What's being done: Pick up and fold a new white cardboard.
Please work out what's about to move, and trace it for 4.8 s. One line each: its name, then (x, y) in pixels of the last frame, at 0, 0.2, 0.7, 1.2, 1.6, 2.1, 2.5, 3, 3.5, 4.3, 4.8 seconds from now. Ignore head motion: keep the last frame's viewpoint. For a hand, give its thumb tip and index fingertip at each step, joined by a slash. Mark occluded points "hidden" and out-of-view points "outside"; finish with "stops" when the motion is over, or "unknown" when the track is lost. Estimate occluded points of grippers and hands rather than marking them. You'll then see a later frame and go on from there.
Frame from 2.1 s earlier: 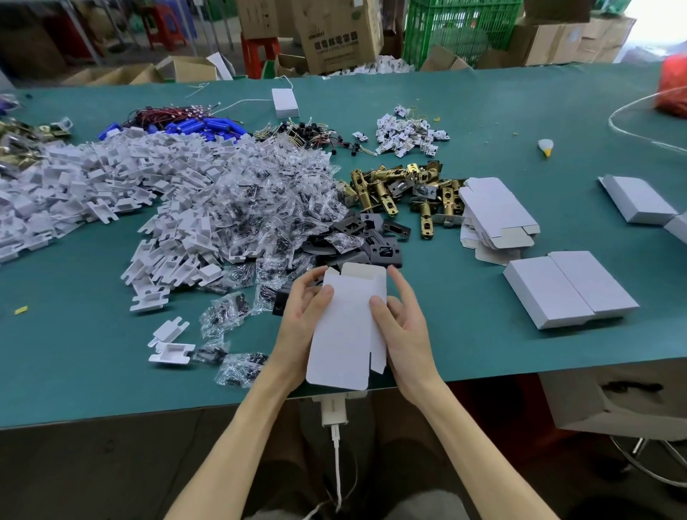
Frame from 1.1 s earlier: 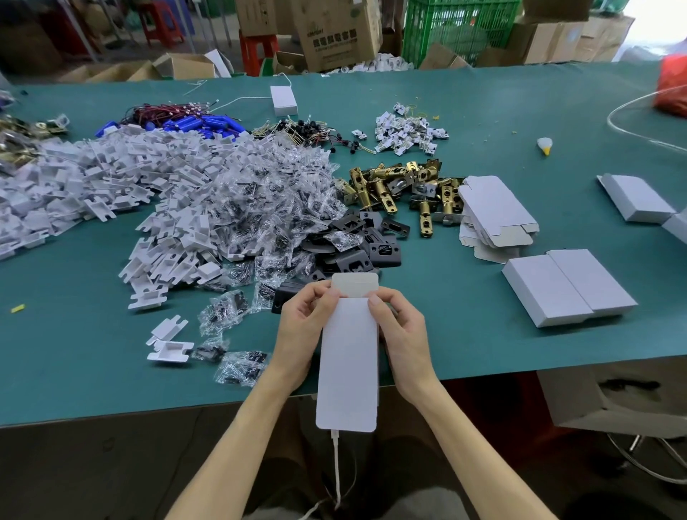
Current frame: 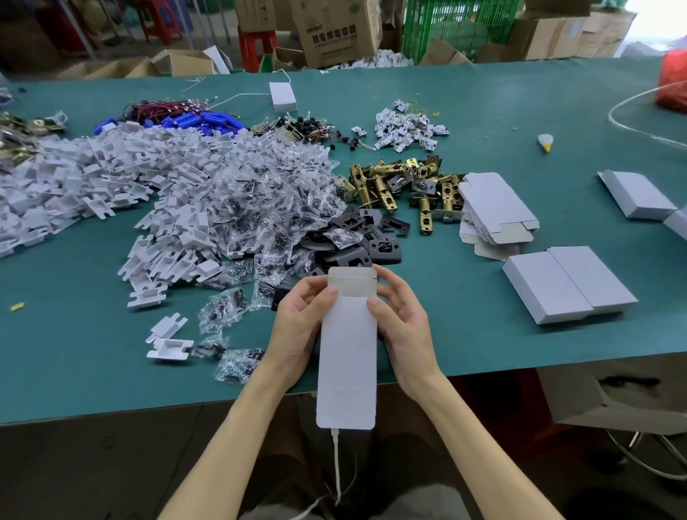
white cardboard box: (348, 348) (347, 349) (346, 349) (345, 347) (344, 348) (344, 349) (342, 351) (361, 352) (365, 360) (358, 365) (355, 370)
left hand: (337, 289)/(337, 281) (338, 289)/(337, 281) (335, 289)/(336, 283) (336, 286)/(343, 276) (335, 289)/(344, 280) (338, 290)/(339, 283) (337, 292)/(341, 283) (355, 300)/(354, 284) (337, 282)/(352, 292) (345, 298)/(352, 296) (346, 305)/(347, 304)
right hand: (367, 295)/(375, 269) (368, 295)/(375, 268) (365, 295)/(373, 268) (362, 295)/(366, 272) (360, 298)/(361, 275) (362, 298)/(359, 281) (363, 298)/(365, 281) (373, 295)/(373, 280) (368, 297)/(364, 290) (366, 302)/(366, 297) (367, 301)/(361, 303)

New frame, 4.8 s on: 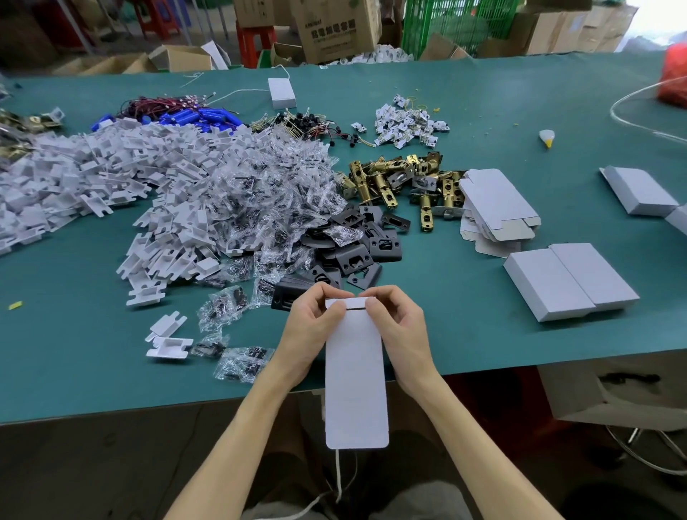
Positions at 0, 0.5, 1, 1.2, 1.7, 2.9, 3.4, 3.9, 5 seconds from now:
left hand: (346, 303)/(347, 302) (340, 292)/(339, 296) (337, 290)/(332, 294) (337, 292)/(336, 294) (340, 292)/(338, 297) stops
right hand: (368, 299)/(362, 301) (362, 295)/(361, 283) (353, 307)/(361, 298) (353, 307)/(361, 304) (355, 304)/(362, 302) stops

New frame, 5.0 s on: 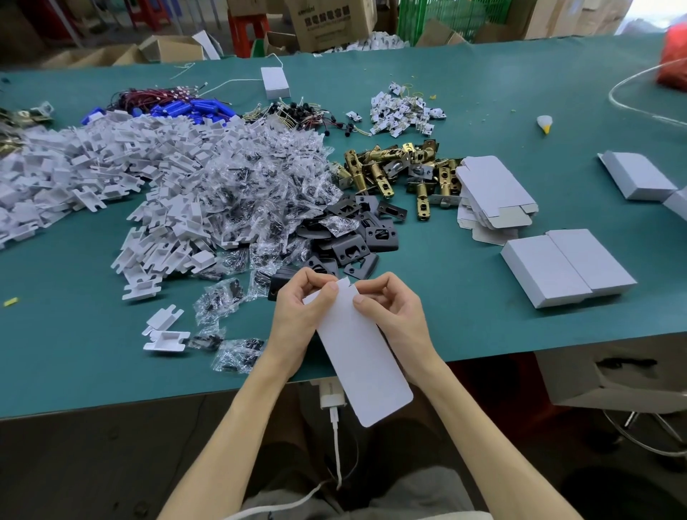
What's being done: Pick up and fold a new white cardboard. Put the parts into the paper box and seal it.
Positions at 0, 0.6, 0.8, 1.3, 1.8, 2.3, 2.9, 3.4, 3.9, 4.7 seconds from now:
white cardboard box: (359, 351) (363, 347) (364, 343) (362, 341) (358, 340) (354, 336) (336, 328) (347, 256) (343, 265) (352, 266)
left hand: (336, 284)/(332, 291) (343, 282)/(340, 293) (348, 288)/(355, 275) (344, 288)/(352, 275) (339, 284)/(346, 277) (333, 279)/(341, 277) (310, 267)/(337, 276) (322, 266)/(330, 258) (333, 272)/(336, 261) (338, 276)/(342, 263)
right hand: (355, 297)/(360, 294) (360, 292)/(363, 286) (366, 285)/(369, 259) (367, 285)/(363, 277) (364, 285)/(361, 276) (369, 279)/(359, 267) (344, 307)/(345, 268) (346, 297)/(356, 275) (391, 242)/(394, 239) (437, 195)/(451, 202)

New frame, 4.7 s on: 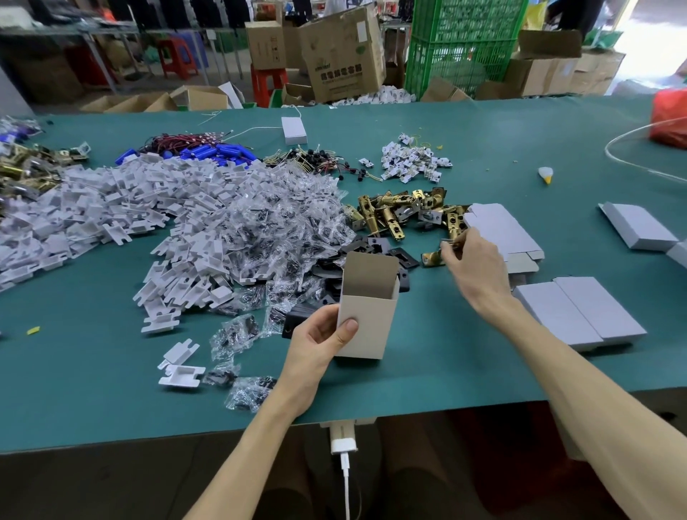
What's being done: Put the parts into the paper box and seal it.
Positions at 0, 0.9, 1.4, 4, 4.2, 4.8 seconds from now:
white cardboard box: (367, 308) (363, 312) (357, 321) hidden (366, 295) (359, 312)
brass door latch: (441, 254) (363, 275) hidden hidden hidden hidden
small clear bag of screws: hidden hidden hidden (220, 291) (253, 278) (367, 274)
right hand: (447, 240)/(460, 247) (353, 235)/(379, 248) (336, 277)/(356, 280) (238, 285)/(228, 287) (259, 271)/(251, 266) (376, 259)/(366, 259)

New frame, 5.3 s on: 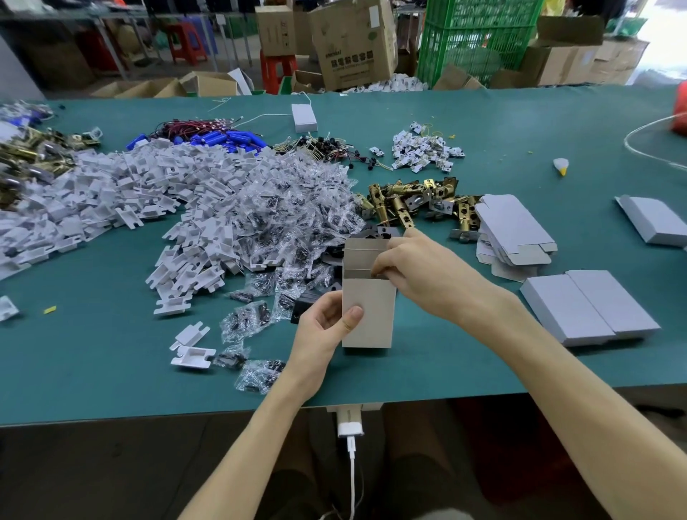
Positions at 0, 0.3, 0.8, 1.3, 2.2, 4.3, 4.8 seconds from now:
black strike plate: (403, 269) (403, 269) (399, 268) (414, 282) (365, 238) hidden hidden
small clear bag of screws: (255, 316) (255, 316) (255, 316) (255, 316) (255, 316) (250, 320) (261, 294)
right hand: (385, 261)/(371, 272) (406, 233)/(387, 232) (397, 275)/(399, 255) (407, 277)/(413, 267) (376, 233)/(371, 223) (264, 314)/(253, 305) (279, 288)/(266, 284)

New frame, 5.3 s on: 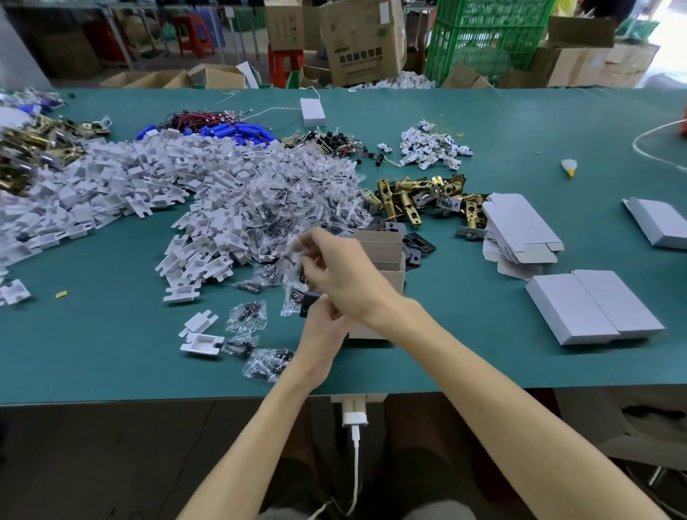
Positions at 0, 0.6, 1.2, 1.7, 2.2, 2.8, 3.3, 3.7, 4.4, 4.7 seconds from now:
white cardboard box: (384, 277) (376, 295) (375, 291) (376, 288) (376, 290) (376, 292) (376, 297) stops
small clear bag of screws: (293, 257) (372, 253) hidden hidden hidden hidden hidden hidden hidden hidden
left hand: (375, 295)/(366, 289) (367, 301)/(364, 289) (369, 295)/(349, 257) (367, 297)/(351, 256) (370, 287)/(353, 249) (364, 266)/(364, 254) (363, 253)/(370, 255) (369, 258)/(373, 255) (371, 265)/(372, 260) (370, 264)/(376, 259)
right hand: (306, 257)/(298, 251) (383, 240)/(377, 241) (405, 263)/(379, 266) (406, 251)/(400, 244) (394, 273)/(386, 254) (394, 272)/(387, 263) (390, 275)/(388, 261) (392, 275)/(390, 259) (393, 263)/(390, 261) (395, 263)/(386, 257)

